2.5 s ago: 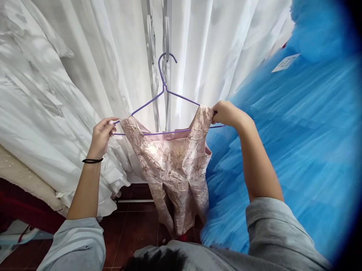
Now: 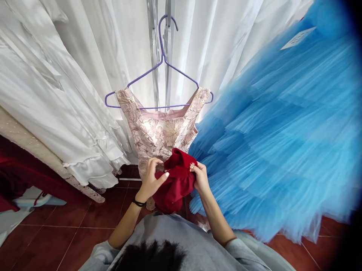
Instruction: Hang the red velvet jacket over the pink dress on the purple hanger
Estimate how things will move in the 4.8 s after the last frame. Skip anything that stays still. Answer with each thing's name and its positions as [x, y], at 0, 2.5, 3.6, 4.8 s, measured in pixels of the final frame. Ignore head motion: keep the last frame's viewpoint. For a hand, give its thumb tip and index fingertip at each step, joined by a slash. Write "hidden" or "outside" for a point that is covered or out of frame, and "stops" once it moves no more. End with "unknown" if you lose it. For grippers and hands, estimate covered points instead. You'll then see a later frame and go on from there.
red velvet jacket: [175, 181] [93, 102] [110, 87] [148, 118]
left hand: [167, 173]/[165, 163] [151, 90]/[151, 99] [148, 81]/[134, 86] [150, 82]/[139, 89]

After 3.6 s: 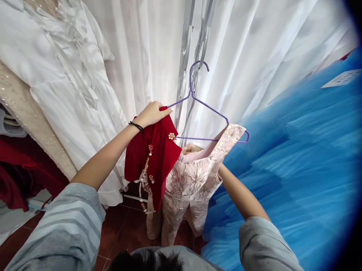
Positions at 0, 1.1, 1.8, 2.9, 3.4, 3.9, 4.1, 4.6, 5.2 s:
red velvet jacket: [154, 157] [170, 152] [184, 150] [179, 153] [176, 149] [178, 153] [179, 154] [180, 153] [184, 152]
left hand: [171, 110]/[159, 114] [173, 112]/[162, 117] [168, 114]/[166, 113] [168, 127]/[174, 127] [166, 106]/[166, 109] [165, 107]/[162, 105] [172, 106]/[167, 106] [181, 127]/[181, 133] [190, 137]/[191, 127]

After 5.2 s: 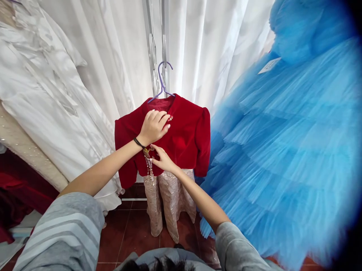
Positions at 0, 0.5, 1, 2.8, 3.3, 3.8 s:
pink brocade dress: [169, 190] [169, 190] [169, 190] [168, 174] [166, 164] [165, 162]
red velvet jacket: [167, 139] [166, 136] [163, 134] hidden [170, 193] [170, 193]
left hand: [168, 125]/[169, 117] [147, 128]/[140, 133] [152, 145]/[138, 134] [149, 182]/[149, 182] [147, 179]/[147, 180] [115, 140]/[111, 134]
right hand: [149, 160]/[148, 145] [195, 162]/[195, 166] [172, 141]/[191, 122] unknown

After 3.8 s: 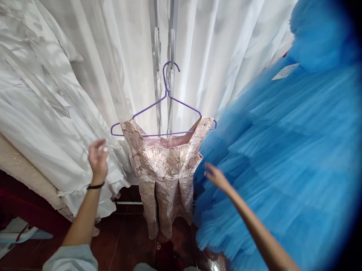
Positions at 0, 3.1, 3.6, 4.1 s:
pink brocade dress: [166, 175] hidden [160, 192] [166, 188]
purple hanger: [167, 102] [167, 102] [167, 102] [173, 108]

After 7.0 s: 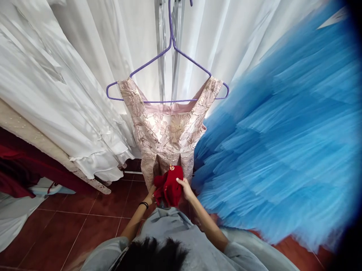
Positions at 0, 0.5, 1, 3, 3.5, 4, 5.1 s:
red velvet jacket: [169, 187] [191, 174] [172, 179] [66, 134] [125, 97] [142, 120] [148, 115]

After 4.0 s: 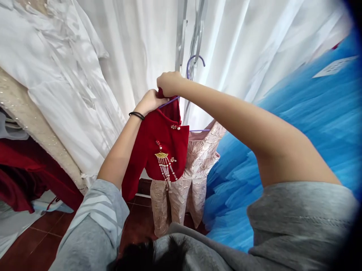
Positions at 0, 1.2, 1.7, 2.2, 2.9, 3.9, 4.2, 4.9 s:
red velvet jacket: [158, 147] [160, 147] [159, 147] [173, 137] [178, 137] [183, 142] stops
left hand: [168, 101]/[162, 97] [187, 122]/[186, 125] [181, 114]/[175, 122] [158, 120]/[151, 119] [153, 117]/[145, 119] [157, 120]/[144, 121] [159, 122]/[149, 112] [168, 101]/[167, 102]
right hand: [158, 90]/[163, 91] [204, 133]/[194, 135] [186, 130]/[189, 130] [244, 93]/[236, 90] [282, 101]/[269, 108] [257, 133]/[252, 137] [182, 151]/[188, 141] [191, 105]/[194, 110]

